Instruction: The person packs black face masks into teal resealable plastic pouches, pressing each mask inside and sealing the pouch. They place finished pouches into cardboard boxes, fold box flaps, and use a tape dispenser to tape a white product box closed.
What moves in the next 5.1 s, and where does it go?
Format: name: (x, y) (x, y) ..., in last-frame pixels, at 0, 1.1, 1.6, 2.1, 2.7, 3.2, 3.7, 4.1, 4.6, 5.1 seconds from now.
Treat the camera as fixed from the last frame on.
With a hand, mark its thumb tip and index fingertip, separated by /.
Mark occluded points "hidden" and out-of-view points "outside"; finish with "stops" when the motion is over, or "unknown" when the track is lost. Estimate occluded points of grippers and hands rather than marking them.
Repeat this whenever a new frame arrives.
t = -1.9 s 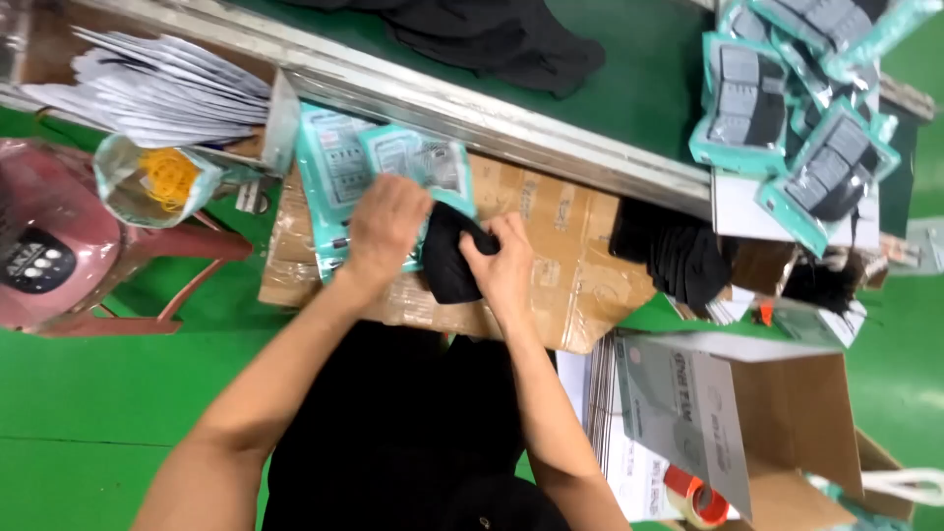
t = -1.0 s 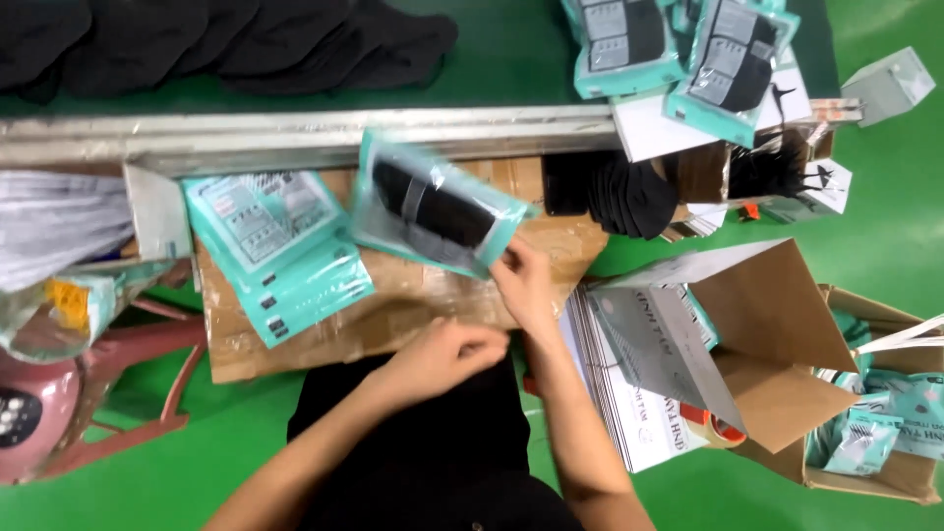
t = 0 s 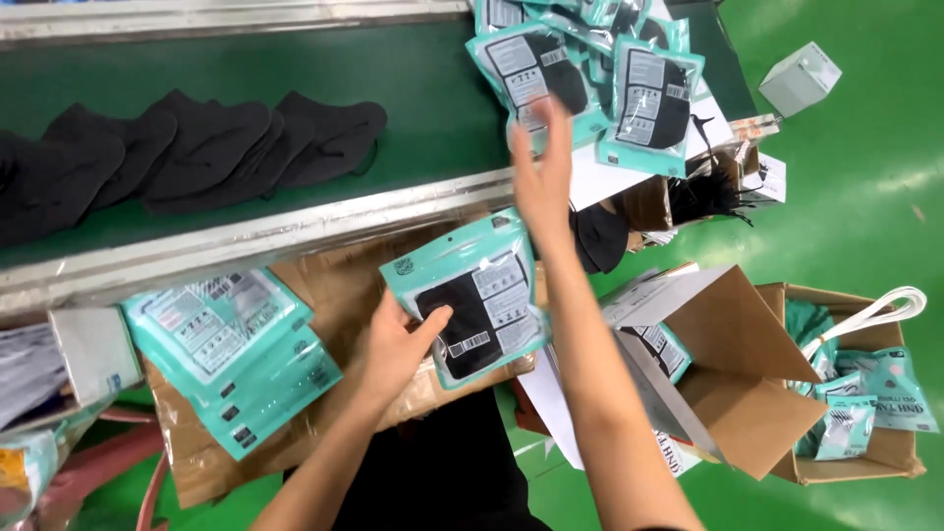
stack of black face masks: (465, 313) (520, 278) hidden hidden hidden hidden hidden hidden hidden hidden
teal resealable pouch: (469, 299) (543, 274) (687, 365) (654, 330) hidden hidden hidden hidden hidden hidden
bunch of filled teal mask pouches: (537, 81) (626, 264) (699, 380) hidden hidden hidden hidden hidden hidden hidden
bunch of filled teal mask pouches: (651, 106) (651, 106) (651, 106) (494, 83) (501, 27) (492, 63) (592, 125) (650, 316) stops
bunch of filled teal mask pouches: hidden hidden hidden outside outside (707, 33) (654, 311) hidden hidden hidden
white printed product box: (701, 366) (701, 366) (652, 377) (630, 323) (630, 323) (630, 323) (630, 323) (630, 323) (630, 323) (636, 360)
left hand: (446, 312)/(430, 276) (532, 262)/(526, 242) (638, 408)/(665, 388) (503, 76)/(441, 27) outside (501, 47)/(497, 1) (614, 83)/(619, 64) (677, 307)/(691, 304) (619, 222)/(641, 207) (663, 370)/(697, 359)
right hand: (515, 130)/(539, 97) (641, 306)/(651, 252) (694, 360)/(668, 341) (651, 105)/(660, 117) outside (728, 31)/(731, 12) (673, 307)/(675, 283) (851, 345)/(873, 319) (608, 312)/(657, 269) (725, 452)/(752, 430)

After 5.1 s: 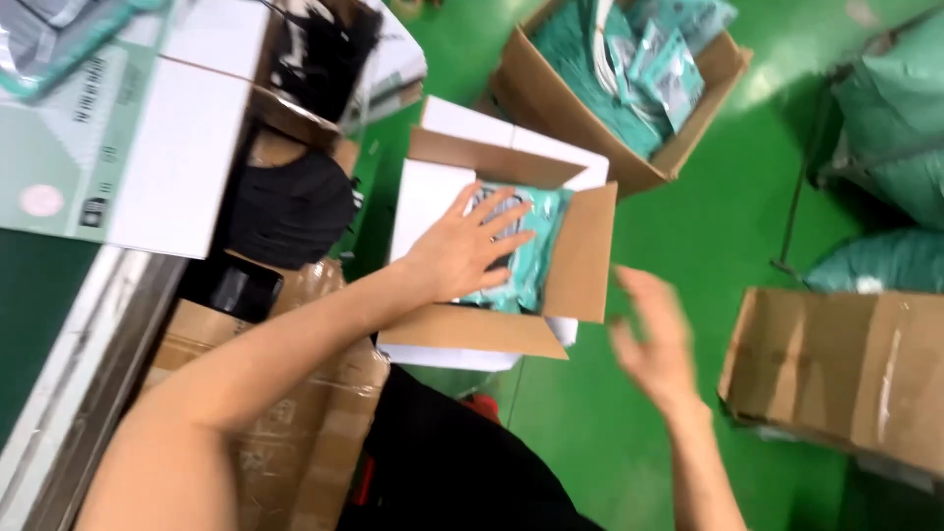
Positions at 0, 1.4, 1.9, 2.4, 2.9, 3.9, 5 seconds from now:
white printed product box: (499, 243) (428, 264) (427, 240) (421, 252) (435, 233) (406, 229) (405, 243)
small black fabric strip: hidden hidden hidden outside (312, 45) (380, 248) (384, 249)
orange tape dispenser: hidden (537, 237) (537, 237) (537, 237) (537, 237) (544, 176) (473, 225)
left hand: (509, 277)/(532, 234) (421, 310)/(416, 278) (455, 322)/(443, 274) (448, 306)/(401, 234) (416, 287)/(401, 232) (381, 287)/(361, 246) (284, 213)/(290, 221)
right hand: (615, 318)/(624, 276) (404, 188)/(417, 185) (397, 205)/(401, 178) outside (284, 25)/(304, 34) (599, 150)/(569, 155) (497, 203)/(497, 209)

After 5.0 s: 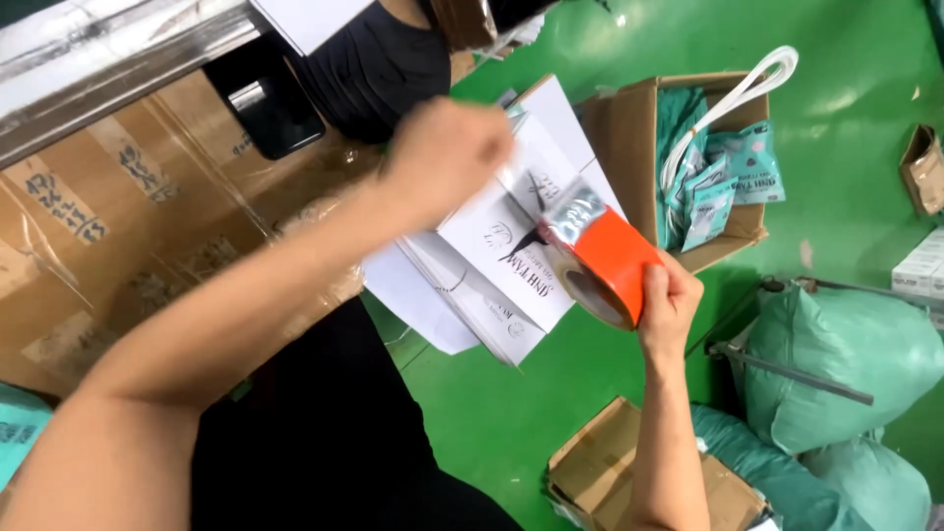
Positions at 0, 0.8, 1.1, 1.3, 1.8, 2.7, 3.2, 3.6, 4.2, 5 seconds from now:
white printed product box: (509, 236) (520, 225) (521, 222) (501, 206) (573, 164) (683, 101) stops
small black fabric strip: (527, 240) (527, 240) (527, 240) (515, 217) hidden hidden hidden hidden hidden hidden
orange tape dispenser: (602, 263) (598, 267) (650, 337) (601, 308) (742, 259) (579, 286) (644, 289) (645, 314) stops
white printed product box: (494, 317) (494, 317) (494, 317) (494, 317) (494, 317) (576, 235) (583, 200) (626, 325) (661, 300) (643, 210)
left hand: (508, 153)/(500, 161) (510, 266)/(525, 136) (509, 245)/(525, 145) (481, 186)/(475, 188) (568, 179)/(589, 144) (539, 169)/(523, 175) (525, 311)/(522, 260) (663, 168)/(636, 116) (610, 164)/(596, 134) (568, 211)/(565, 171)
right hand: (653, 260)/(634, 264) (635, 274)/(638, 288) (666, 340)/(674, 347) (590, 315)/(611, 316) (773, 287)/(754, 275) (606, 299)/(586, 286) (633, 302)/(649, 289) (619, 347)/(637, 293) (767, 311)/(755, 313) (664, 227)/(754, 177)

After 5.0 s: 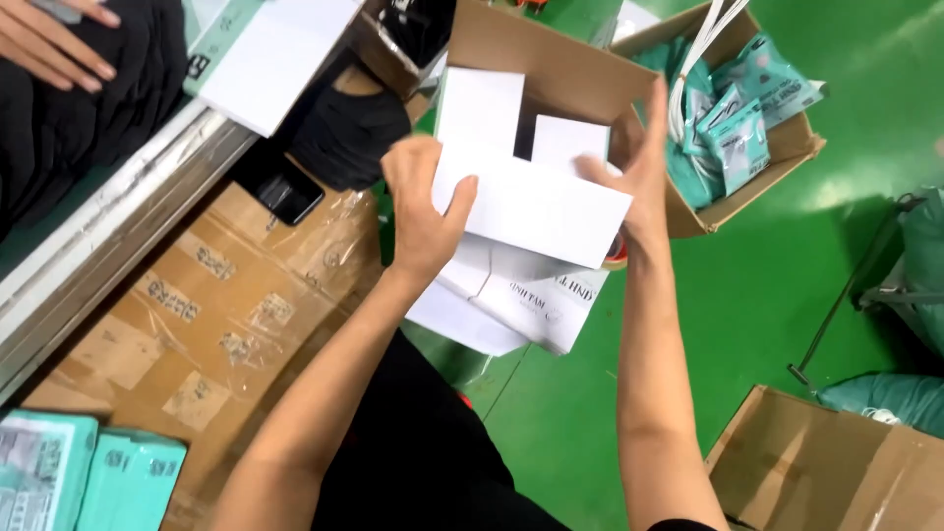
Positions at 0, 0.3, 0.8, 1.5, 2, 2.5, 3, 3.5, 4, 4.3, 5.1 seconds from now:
orange tape dispenser: (617, 254) (617, 254) (694, 185) (607, 207) (544, 179) (686, 292) (612, 238) (605, 260) (600, 276) stops
white printed product box: (534, 155) (521, 168) (533, 185) (467, 200) (494, 203) (515, 199) (506, 170) (521, 188) (505, 195) (539, 197) (566, 206)
left hand: (471, 184)/(450, 149) (456, 182)/(446, 113) (461, 183)/(469, 146) (533, 148)/(527, 165) (426, 170)/(397, 137) (466, 216)/(477, 117) (513, 213)/(556, 189) (420, 111)/(434, 127) (387, 212)/(398, 193) (513, 283)/(532, 247) (108, 128)/outside
right hand: (583, 163)/(654, 79) (636, 195)/(622, 173) (759, 212)/(728, 182) (683, 203)/(652, 196) (607, 148)/(589, 171) (720, 284)/(713, 271) (613, 238)/(640, 251) (639, 184)/(616, 178) (573, 287)/(584, 258) (591, 264)/(589, 239) outside

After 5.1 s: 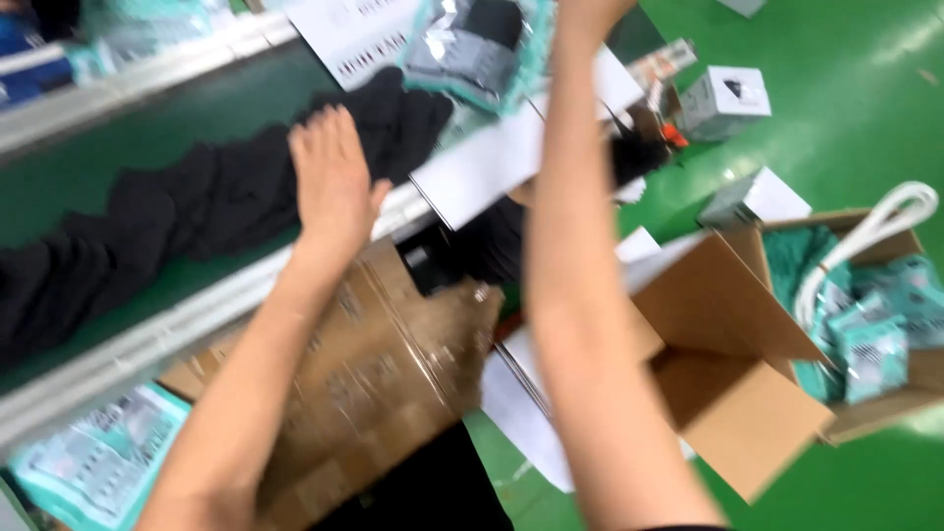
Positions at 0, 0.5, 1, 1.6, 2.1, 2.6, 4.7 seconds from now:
bunch of black face masks: hidden outside (543, 40) (433, 336) (385, 317) (338, 399) (338, 399)
bunch of black face masks: (369, 133) (351, 111) (217, 181) (234, 199) (116, 414) (303, 464) (432, 401)
left hand: (392, 186)/(344, 110) (359, 148)/(340, 107) (299, 111)/(292, 102) (291, 221)/(225, 161) (162, 440)/(52, 448) (227, 507)/(250, 456) unknown
right hand: outside outside outside (454, 311)/(462, 288) (374, 327)/(382, 296) (389, 428)/(375, 401) (434, 420)/(444, 383)

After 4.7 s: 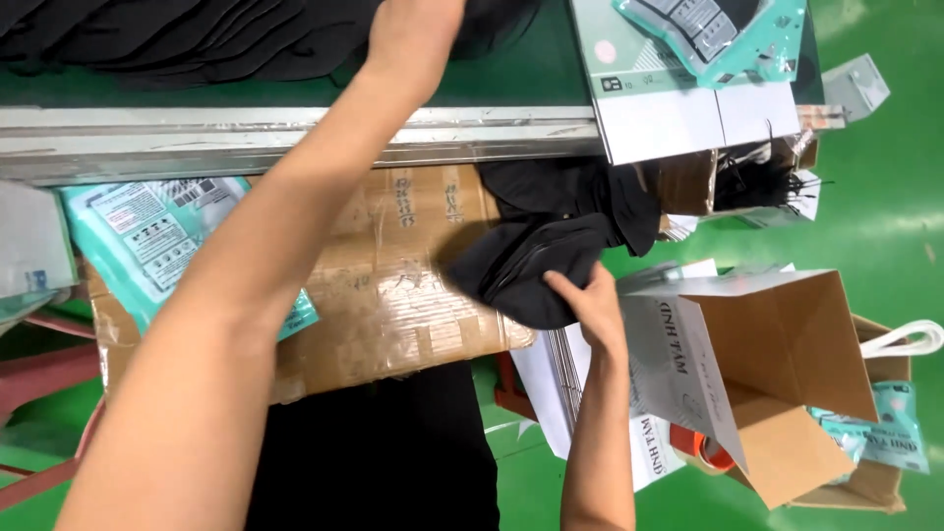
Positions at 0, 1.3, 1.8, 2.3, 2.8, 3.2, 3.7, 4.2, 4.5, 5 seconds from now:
bunch of black face masks: (531, 268) (478, 255) stops
stack of black face masks: hidden (384, 350) (407, 327) (392, 323) (316, 314) (320, 304) (294, 351) (223, 325) (193, 238) (81, 329)
teal resealable pouch: (155, 236) (155, 236) (155, 236) (155, 236) (207, 263) (184, 284) (86, 353) (109, 307) (108, 276) outside
right hand: (548, 272)/(558, 251) (387, 378)/(405, 293) (404, 371)/(434, 296) (428, 324)/(421, 301) (338, 288)/(332, 276) (329, 282)/(328, 274) (284, 323)/(296, 296) (244, 317)/(285, 257) (279, 312)/(277, 323) (220, 266)/(208, 195)

